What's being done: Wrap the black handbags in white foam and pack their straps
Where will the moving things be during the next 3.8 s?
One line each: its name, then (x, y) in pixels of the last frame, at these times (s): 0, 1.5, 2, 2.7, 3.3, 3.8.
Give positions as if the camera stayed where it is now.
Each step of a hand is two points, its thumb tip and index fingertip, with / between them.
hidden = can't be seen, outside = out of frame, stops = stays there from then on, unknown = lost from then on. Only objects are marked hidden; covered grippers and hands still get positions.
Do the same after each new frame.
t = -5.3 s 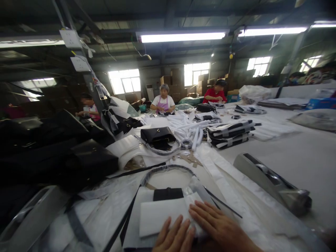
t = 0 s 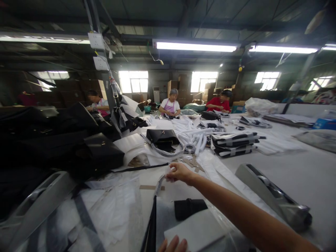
black handbag with wrapped handle: (188, 225) (191, 233) (193, 234) (190, 229) (190, 231) (195, 228)
folded white foam packet: hidden (196, 227) (197, 226) (194, 228) (193, 228) (197, 220)
translucent white foam strip: hidden (178, 234) (182, 239) (179, 234) (183, 243) (178, 235)

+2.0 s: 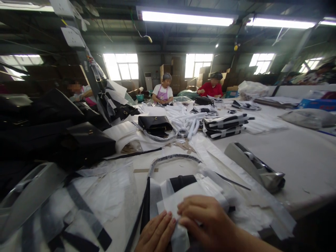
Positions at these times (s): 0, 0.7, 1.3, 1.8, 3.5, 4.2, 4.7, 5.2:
black handbag with wrapped handle: (183, 204) (180, 201) (180, 203) (185, 200) (183, 196) (184, 200) (183, 196) (181, 195)
folded white foam packet: (186, 198) (184, 199) (183, 200) (187, 193) (184, 191) (185, 195) (184, 191) (183, 191)
translucent white foam strip: (172, 210) (171, 206) (174, 213) (169, 207) (165, 212) outside (172, 235) (171, 220)
left hand: (165, 239)/(174, 223) (165, 239)/(174, 222) (165, 235)/(171, 218) (165, 229)/(171, 212) (161, 228)/(168, 214) (164, 228)/(169, 212) (159, 225)/(171, 213) (162, 228)/(172, 215)
right hand: (179, 218)/(174, 220) (164, 179)/(165, 181) (178, 201)/(175, 200) outside outside outside unknown

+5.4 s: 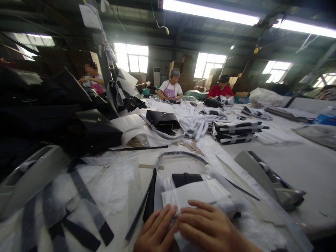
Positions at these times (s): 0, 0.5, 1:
left hand: (170, 235)/(179, 221) (169, 234)/(175, 229) (176, 232)/(174, 214)
right hand: (189, 237)/(181, 232) (197, 228)/(186, 221) (196, 234)/(187, 229)

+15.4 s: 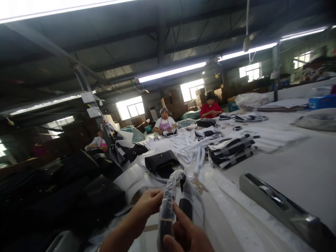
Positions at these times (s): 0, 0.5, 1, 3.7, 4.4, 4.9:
black handbag with wrapped handle: (181, 213) (185, 213) (187, 212) hidden (171, 229) (166, 230)
small brown cardboard strip: hidden hidden hidden (189, 205) (173, 209) hidden
left hand: (170, 190)/(169, 200) (172, 195)/(174, 206) (172, 194)/(177, 204) unknown
right hand: (166, 237)/(167, 202) (165, 237)/(171, 197) (183, 223)/(177, 206) (192, 212)/(192, 215) (175, 209)/(172, 217) (166, 203)/(161, 206)

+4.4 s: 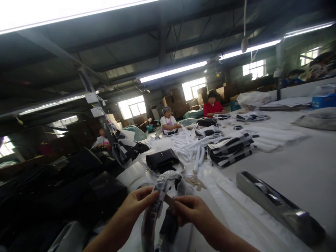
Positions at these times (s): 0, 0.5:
right hand: (172, 201)/(169, 208) (163, 195)/(159, 198)

